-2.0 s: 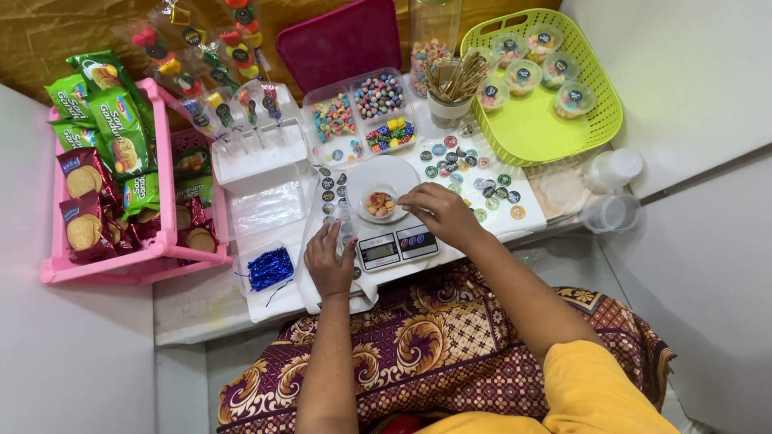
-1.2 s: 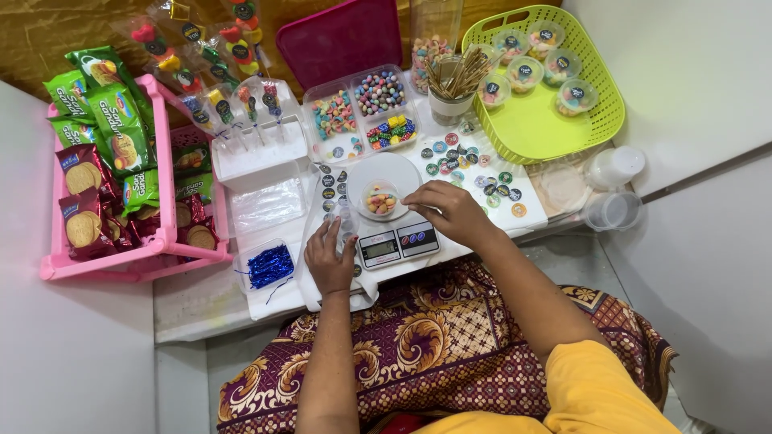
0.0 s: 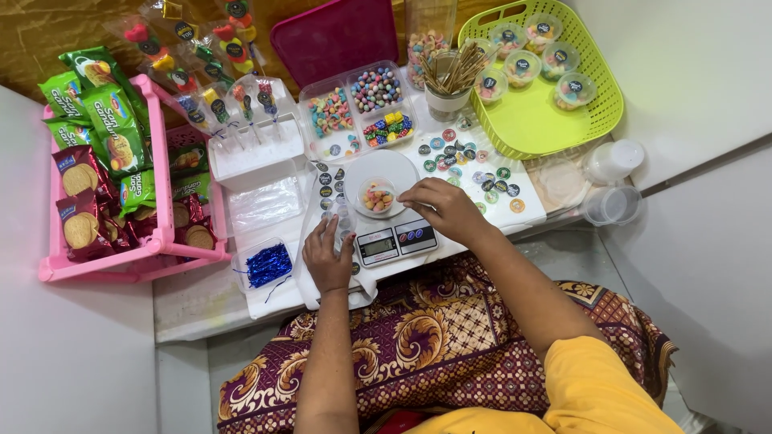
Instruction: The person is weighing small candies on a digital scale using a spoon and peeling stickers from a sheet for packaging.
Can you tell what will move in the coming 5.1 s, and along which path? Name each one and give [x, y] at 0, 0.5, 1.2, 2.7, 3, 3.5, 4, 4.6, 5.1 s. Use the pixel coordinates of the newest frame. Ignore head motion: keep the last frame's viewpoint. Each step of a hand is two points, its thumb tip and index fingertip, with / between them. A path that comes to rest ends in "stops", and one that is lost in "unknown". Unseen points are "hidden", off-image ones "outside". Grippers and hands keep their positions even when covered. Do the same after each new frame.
small clear spoon: [397, 198] [399, 199] [395, 206] [346, 142] [355, 135] [399, 170] [394, 195] [361, 137] [348, 127]
right hand: [407, 202]/[402, 201] [408, 203]/[405, 203] [402, 208]/[398, 207] [353, 134]/[348, 134] [367, 128]/[360, 127] [409, 161]/[407, 158] [402, 197]/[396, 193] [361, 138]/[356, 134] [337, 129]/[333, 126]

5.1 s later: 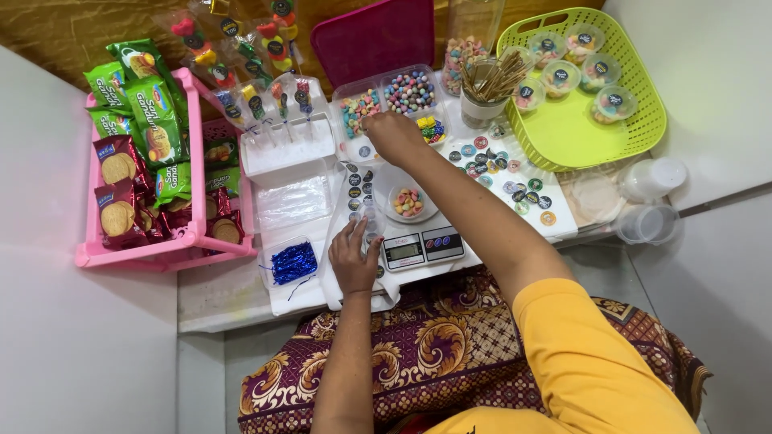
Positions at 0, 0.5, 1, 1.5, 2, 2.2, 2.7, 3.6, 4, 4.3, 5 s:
small clear spoon: [385, 129] [374, 119] [379, 130] [384, 140] [388, 140] [390, 138] [379, 139] [379, 140] [386, 138] [385, 137] [439, 178]
right hand: [373, 130]/[369, 128] [374, 123]/[373, 120] [383, 117]/[386, 120] [390, 127]/[385, 132] [400, 128]/[392, 132] [404, 127]/[395, 130] [385, 129]/[379, 132] [385, 131]/[379, 133] [397, 131]/[390, 132] [396, 131]/[389, 132] [455, 168]/[446, 169]

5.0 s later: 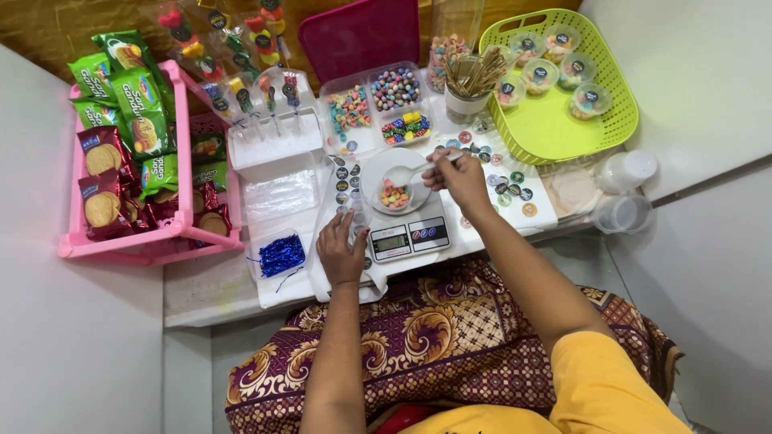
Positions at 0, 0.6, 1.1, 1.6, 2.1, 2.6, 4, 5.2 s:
small clear spoon: [422, 168] [410, 193] [413, 188] [386, 132] [364, 133] [389, 129] [399, 172] [399, 173]
right hand: [438, 158]/[430, 159] [419, 193]/[412, 191] [421, 187]/[415, 186] [391, 131]/[386, 128] [368, 124]/[364, 126] [402, 120]/[395, 120] [399, 171]/[394, 169] [398, 175]/[393, 170]

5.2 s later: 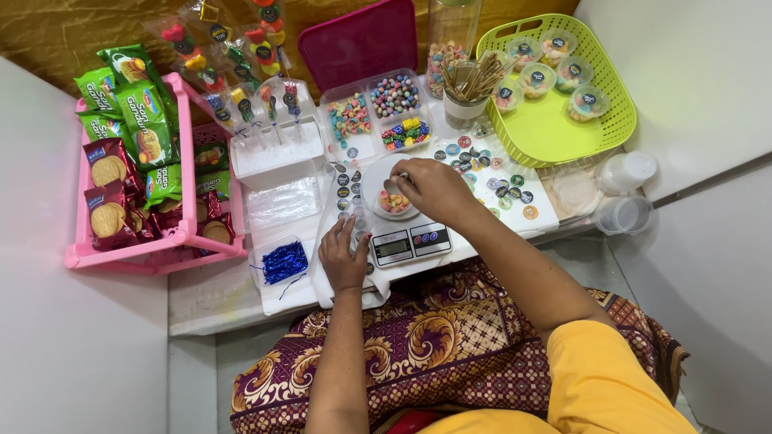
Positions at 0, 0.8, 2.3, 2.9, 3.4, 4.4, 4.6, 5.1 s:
small clear spoon: [402, 180] [378, 151] [387, 159] stops
clear round plastic lid: [357, 217] [357, 217] [359, 220] [377, 195] [401, 194] [405, 189] stops
left hand: [373, 233]/[355, 216] [371, 233]/[348, 214] [375, 234]/[345, 209] [378, 212]/[369, 187] [409, 210]/[401, 194] [408, 208]/[389, 178] stops
right hand: [401, 182]/[396, 177] [390, 156]/[380, 145] [395, 222]/[394, 177] [425, 219]/[410, 164] [414, 186]/[412, 176] stops

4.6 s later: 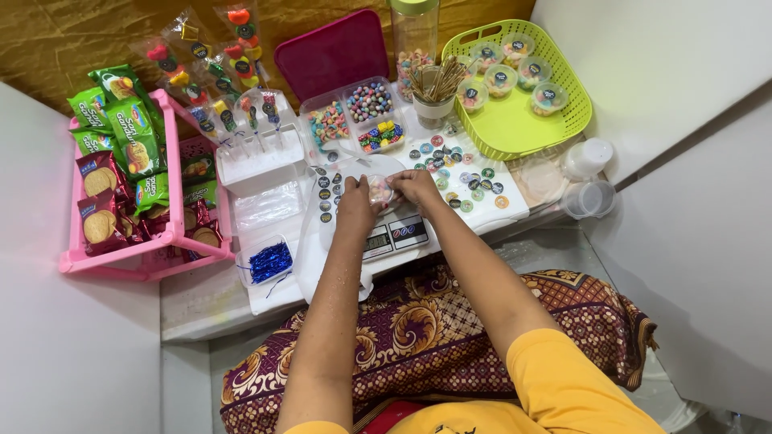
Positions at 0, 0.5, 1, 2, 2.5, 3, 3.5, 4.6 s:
left hand: [381, 207]/[362, 180] [383, 207]/[364, 180] [381, 205]/[358, 178] [358, 187]/[354, 184] [354, 186]/[367, 187] [356, 183]/[357, 181] [365, 196]/[353, 188] [358, 253]/[350, 242]
right hand: [391, 184]/[388, 181] [391, 184]/[388, 181] [389, 184]/[386, 182] [371, 171]/[371, 190] [368, 176]/[368, 188] [373, 173]/[378, 188] [380, 170]/[383, 181] [400, 234]/[413, 201]

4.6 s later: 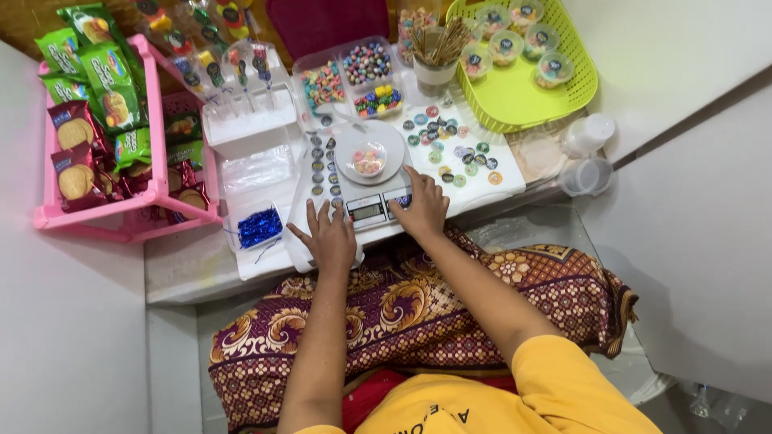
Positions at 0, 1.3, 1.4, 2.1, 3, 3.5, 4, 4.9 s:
round black sticker: hidden [342, 229] [342, 229] [355, 231] [359, 230] [361, 229] [361, 227] [365, 217]
left hand: [348, 218]/[340, 208] [338, 230]/[316, 213] [338, 228]/[326, 221] [346, 221]/[341, 215] [353, 221]/[330, 201] [351, 225]/[328, 198] [351, 225]/[328, 199] [331, 221]/[300, 195]
right hand: [392, 200]/[407, 167] [407, 190]/[414, 172] [406, 192]/[414, 172] [362, 233]/[357, 222] [365, 241]/[360, 230] [364, 242]/[360, 234] [361, 240]/[362, 235] [364, 225]/[364, 224]

